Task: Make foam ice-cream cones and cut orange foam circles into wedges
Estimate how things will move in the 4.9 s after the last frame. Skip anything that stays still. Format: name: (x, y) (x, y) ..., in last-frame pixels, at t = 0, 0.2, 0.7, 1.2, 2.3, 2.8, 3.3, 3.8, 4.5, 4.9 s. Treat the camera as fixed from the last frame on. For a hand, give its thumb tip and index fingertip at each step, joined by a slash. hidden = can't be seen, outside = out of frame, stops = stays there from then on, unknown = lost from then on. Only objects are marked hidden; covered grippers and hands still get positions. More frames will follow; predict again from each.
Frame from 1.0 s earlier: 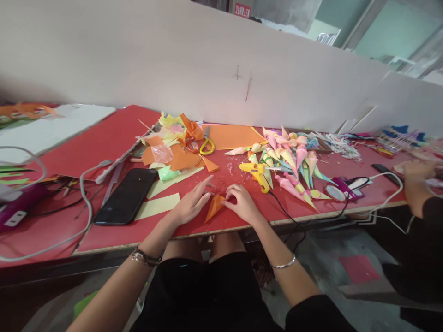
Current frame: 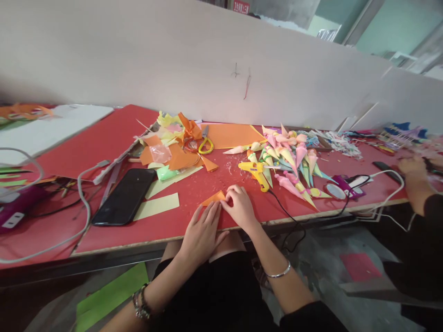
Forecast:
left hand: (228, 229)/(222, 206) (227, 228)/(222, 204) (223, 229)/(217, 206) (219, 229)/(214, 205) (218, 230)/(212, 205) (215, 228)/(207, 203) (212, 226)/(208, 203) (200, 200)/(196, 190) (185, 173)/(187, 185) (207, 190)/(199, 203)
right hand: (223, 200)/(226, 204) (224, 200)/(226, 205) (224, 200)/(226, 205) (224, 201)/(226, 204) (228, 206)/(217, 196) (226, 206)/(217, 197) (220, 204)/(214, 187) (215, 197)/(210, 185) (214, 204)/(213, 197) (214, 204)/(213, 196)

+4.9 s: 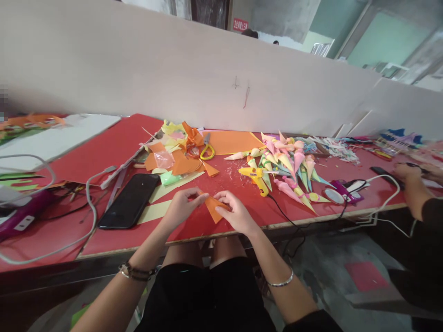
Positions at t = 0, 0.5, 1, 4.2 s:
small folded orange foam wedge: (215, 207) (216, 208) (217, 207) (171, 151)
left hand: (209, 194)/(202, 206) (211, 203)/(207, 211) (209, 210)/(203, 229) (174, 154)/(168, 167)
right hand: (216, 208)/(215, 200) (218, 208)/(216, 202) (218, 202)/(220, 209) unknown

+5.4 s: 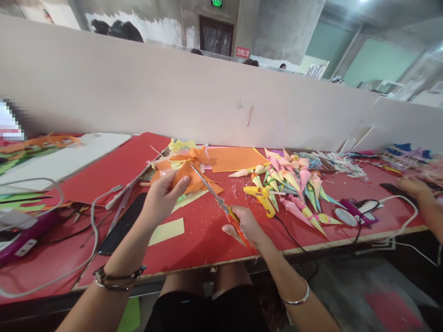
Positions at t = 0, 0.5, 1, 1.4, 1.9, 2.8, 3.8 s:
small folded orange foam wedge: (184, 177) (184, 186) (182, 189) (202, 217) stops
scissors with yellow and red handles: (226, 208) (224, 209) (229, 209) (230, 216) (224, 227) (232, 218) (231, 217)
left hand: (188, 179)/(183, 188) (193, 190)/(175, 201) (186, 193)/(180, 204) (196, 200)/(199, 191) (194, 203)/(197, 203) unknown
right hand: (218, 228)/(233, 223) (216, 232)/(228, 223) (223, 225)/(237, 226) (226, 233)/(239, 228) (220, 248)/(234, 241) (230, 229)/(240, 227) (232, 227)/(240, 220)

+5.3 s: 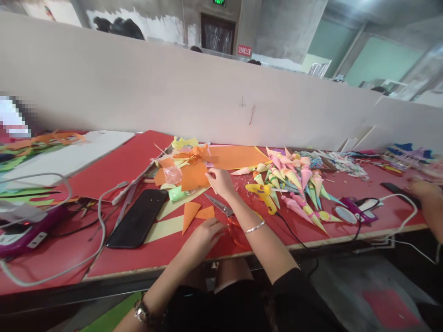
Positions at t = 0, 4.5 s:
left hand: (221, 230)/(227, 232) (237, 174)/(239, 172)
right hand: (206, 174)/(206, 179) (268, 194)/(264, 192)

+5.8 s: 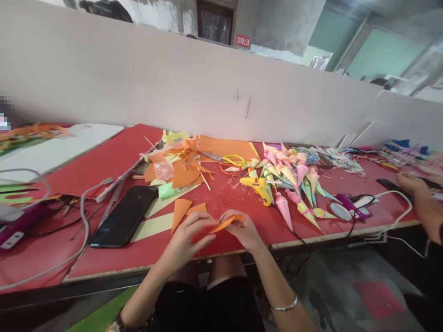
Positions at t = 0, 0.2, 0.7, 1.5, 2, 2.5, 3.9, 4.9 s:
left hand: (210, 233)/(217, 221) (204, 228)/(213, 226) (211, 243)/(215, 240) (217, 240)/(217, 240) (217, 234)/(207, 245) (218, 233)/(204, 245) (208, 230)/(206, 224) (209, 230)/(213, 227)
right hand: (222, 224)/(221, 221) (233, 223)/(236, 206) (232, 244)/(231, 245) (235, 238)/(236, 243) (234, 237)/(236, 242) (244, 235)/(235, 236) (236, 233)/(236, 238) (249, 234)/(240, 223)

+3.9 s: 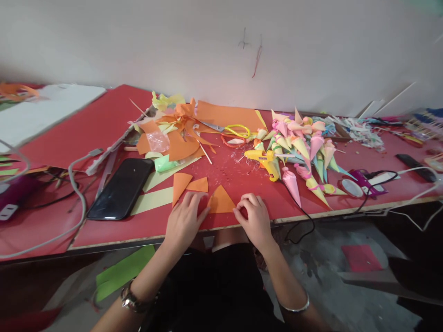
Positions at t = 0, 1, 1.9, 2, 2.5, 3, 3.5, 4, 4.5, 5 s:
wide orange foam piece: (221, 201) (223, 201) (230, 211) (230, 210) (228, 210) (229, 206) stops
left hand: (208, 205)/(205, 199) (208, 205)/(212, 201) (224, 226)/(224, 218) (223, 225)/(222, 217) (223, 224)/(217, 219) (220, 214)/(214, 219) (215, 213)/(207, 219) (216, 214)/(226, 208) (217, 214)/(226, 205) (210, 215)/(226, 205)
right hand: (236, 208)/(237, 212) (250, 209)/(241, 198) (232, 226)/(227, 215) (232, 224)/(226, 215) (234, 220)/(229, 218) (231, 209)/(232, 211) (231, 205)/(234, 208) (229, 207)/(234, 202) (240, 208)/(244, 197) (239, 208)/(235, 189)

